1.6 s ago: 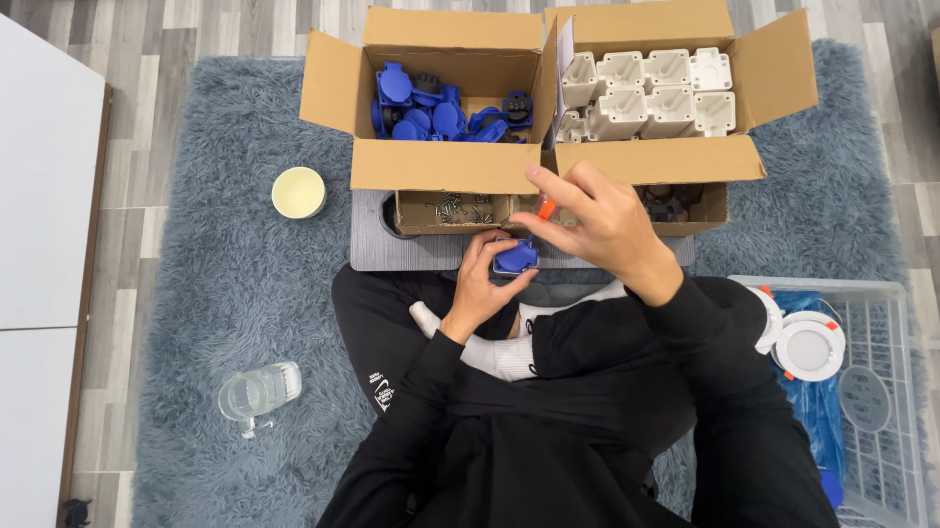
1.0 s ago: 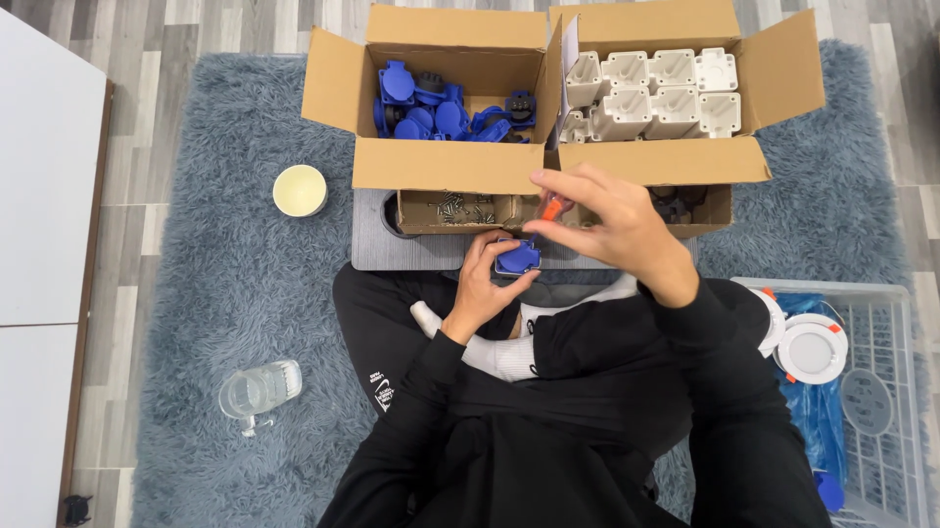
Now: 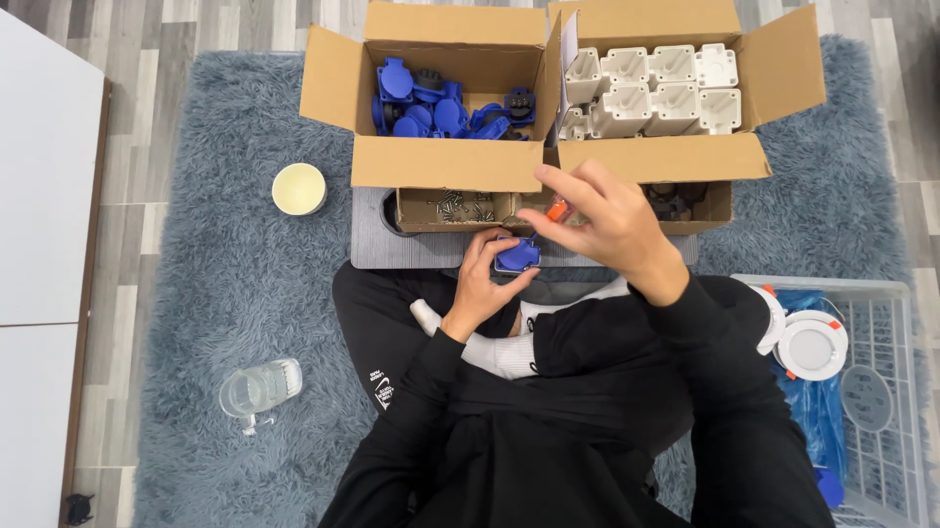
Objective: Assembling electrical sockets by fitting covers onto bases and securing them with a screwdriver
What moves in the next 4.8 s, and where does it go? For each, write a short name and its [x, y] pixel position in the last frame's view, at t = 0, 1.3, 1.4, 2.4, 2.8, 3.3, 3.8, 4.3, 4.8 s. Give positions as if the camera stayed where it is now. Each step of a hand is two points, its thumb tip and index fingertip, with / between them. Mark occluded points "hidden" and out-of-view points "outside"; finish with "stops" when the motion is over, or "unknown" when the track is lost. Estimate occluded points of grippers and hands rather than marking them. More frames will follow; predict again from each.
orange-handled screwdriver: [557, 213] [569, 223] [577, 229] [534, 205] [544, 206] [582, 219] [594, 233] [593, 255] [552, 276]
small metal screw: hidden hidden hidden hidden hidden [453, 221] [464, 248] [475, 274] hidden
left hand: [536, 272]/[518, 243] [540, 272]/[521, 243] [540, 273]/[521, 244] [541, 268]/[523, 235] [533, 271]/[524, 242] [467, 235]/[453, 208] [466, 252]/[464, 233] [474, 278]/[478, 272] [520, 310]/[519, 273]
right hand: [528, 208]/[536, 167] [553, 219]/[562, 181] [560, 231]/[574, 200] [531, 215]/[548, 196] [548, 213]/[572, 193] [621, 217]/[656, 200] [630, 231]/[665, 214] [626, 254]/[660, 227] [553, 282]/[568, 236]

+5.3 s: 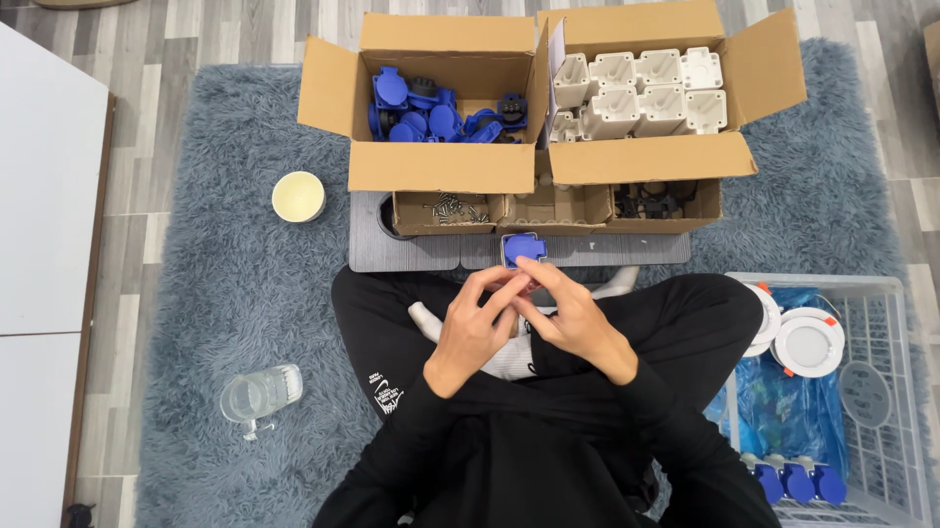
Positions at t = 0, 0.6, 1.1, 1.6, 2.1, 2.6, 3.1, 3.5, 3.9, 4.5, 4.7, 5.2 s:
orange-handled screwdriver: [507, 264] [451, 251] [468, 234] [479, 230] [502, 245] hidden hidden hidden hidden [517, 250] stops
left hand: [516, 294]/[529, 276] [472, 262]/[432, 231] [486, 244]/[441, 211] [500, 243]/[467, 210] [521, 248]/[510, 218] [534, 259]/[536, 238] [538, 267]/[543, 239] [545, 271]/[541, 236] [534, 265]/[545, 233] [534, 258]/[533, 222] [521, 251]/[535, 219] [530, 253]/[538, 218]
right hand: [511, 300]/[514, 259] [516, 269]/[524, 249] stops

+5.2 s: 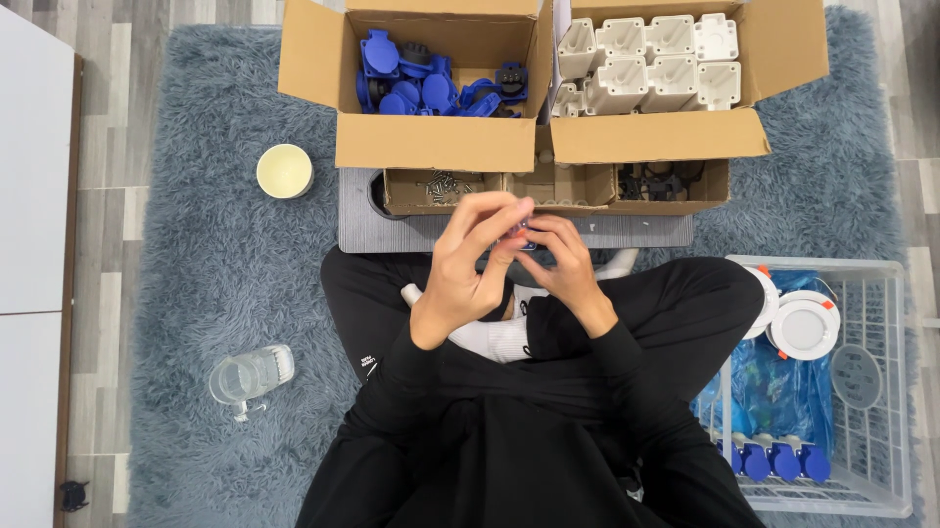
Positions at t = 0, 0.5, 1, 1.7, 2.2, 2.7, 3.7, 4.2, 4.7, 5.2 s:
left hand: [524, 238]/[534, 202] [523, 229]/[534, 196] [516, 232]/[533, 199] [538, 242]/[532, 202] [531, 237]/[522, 194] [531, 238]/[521, 194] [514, 231]/[518, 197] [519, 235]/[511, 199] [524, 240]/[510, 197] [504, 236]/[515, 198]

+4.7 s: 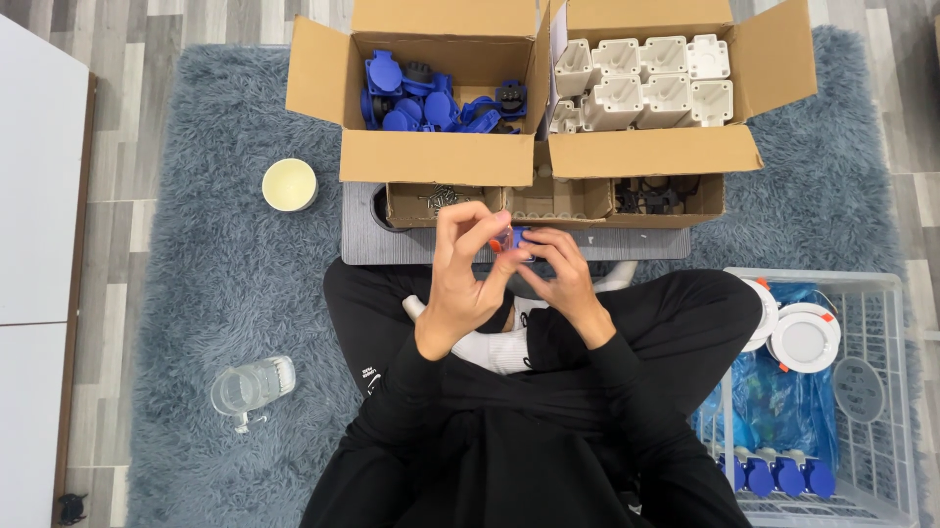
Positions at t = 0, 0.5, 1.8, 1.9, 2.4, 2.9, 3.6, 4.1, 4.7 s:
orange-handled screwdriver: [498, 242] [500, 237] [504, 243] [503, 245] [500, 245] [471, 238] [417, 202] [392, 224] [410, 276]
small metal screw: hidden hidden hidden hidden hidden hidden hidden [455, 194] [526, 268]
left hand: [523, 250]/[509, 208] [504, 246]/[514, 209] [518, 251]/[518, 215] [507, 249]/[518, 216] [506, 249]/[520, 217] [490, 246]/[489, 219] [431, 199]/[394, 185] [411, 225]/[376, 210] [418, 280]/[320, 261]
right hand: [514, 259]/[520, 245] [513, 260]/[519, 244] [514, 260]/[520, 244] [514, 260]/[520, 245] [514, 261]/[519, 246] [517, 261]/[524, 245] [516, 260]/[523, 244] [516, 263]/[522, 245] [518, 277]/[518, 253]

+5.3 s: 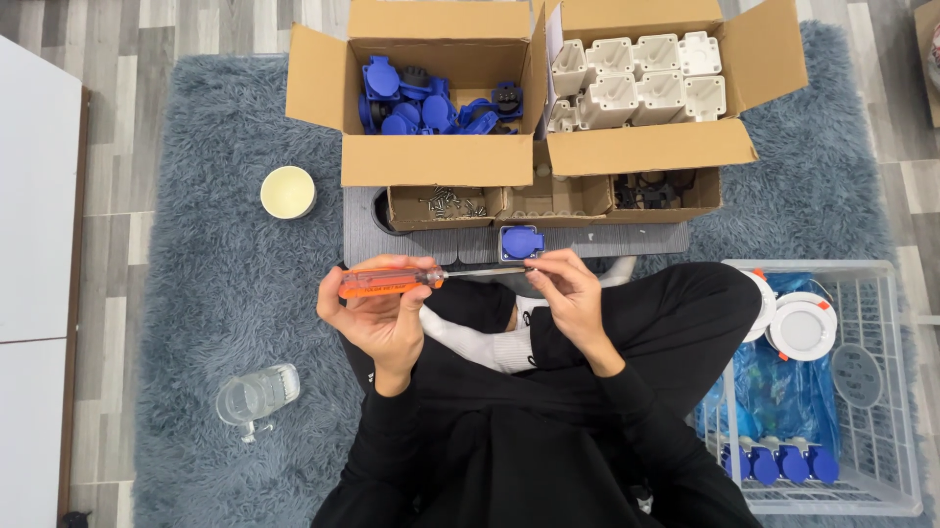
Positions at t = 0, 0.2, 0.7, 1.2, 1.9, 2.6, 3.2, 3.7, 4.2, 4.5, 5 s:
orange-handled screwdriver: [417, 277] [414, 277] [421, 276] [420, 274] [377, 259] [383, 222] [416, 204] [451, 200] [481, 193] [488, 199] [490, 199]
small metal screw: [530, 268] [531, 267] [530, 270] [525, 271] [498, 257] [484, 233] [492, 233] hidden hidden hidden hidden
left hand: [428, 286]/[333, 263] [426, 283]/[329, 261] [431, 281]/[336, 256] [428, 280]/[332, 254] [384, 257]/[279, 241] [399, 220]/[306, 192] [435, 210]/[358, 170] [476, 210]/[420, 163] [506, 205]/[489, 166] [484, 195]/[492, 159] [481, 199]/[490, 158]
right hand: [530, 269]/[525, 258] [538, 267]/[533, 254] [539, 271]/[535, 260] [534, 273]/[535, 263] [511, 266]/[513, 239] [497, 257]/[505, 262] [502, 257]/[513, 265] stops

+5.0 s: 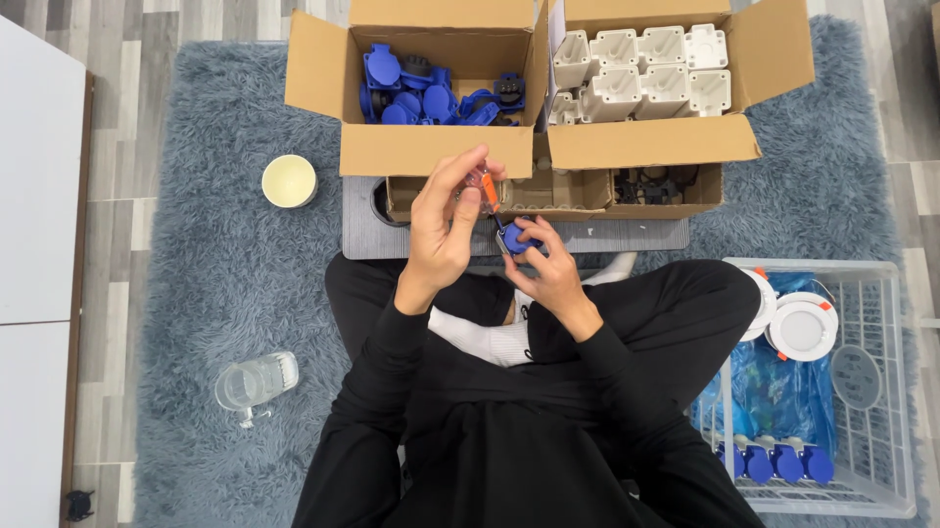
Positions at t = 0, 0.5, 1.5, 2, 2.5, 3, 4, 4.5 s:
left hand: [480, 191]/[490, 149] [489, 195]/[497, 150] [509, 198]/[490, 148] [507, 201]/[492, 143] [496, 196]/[504, 153] [493, 192]/[506, 151] [506, 196]/[503, 150] [507, 195]/[507, 151]

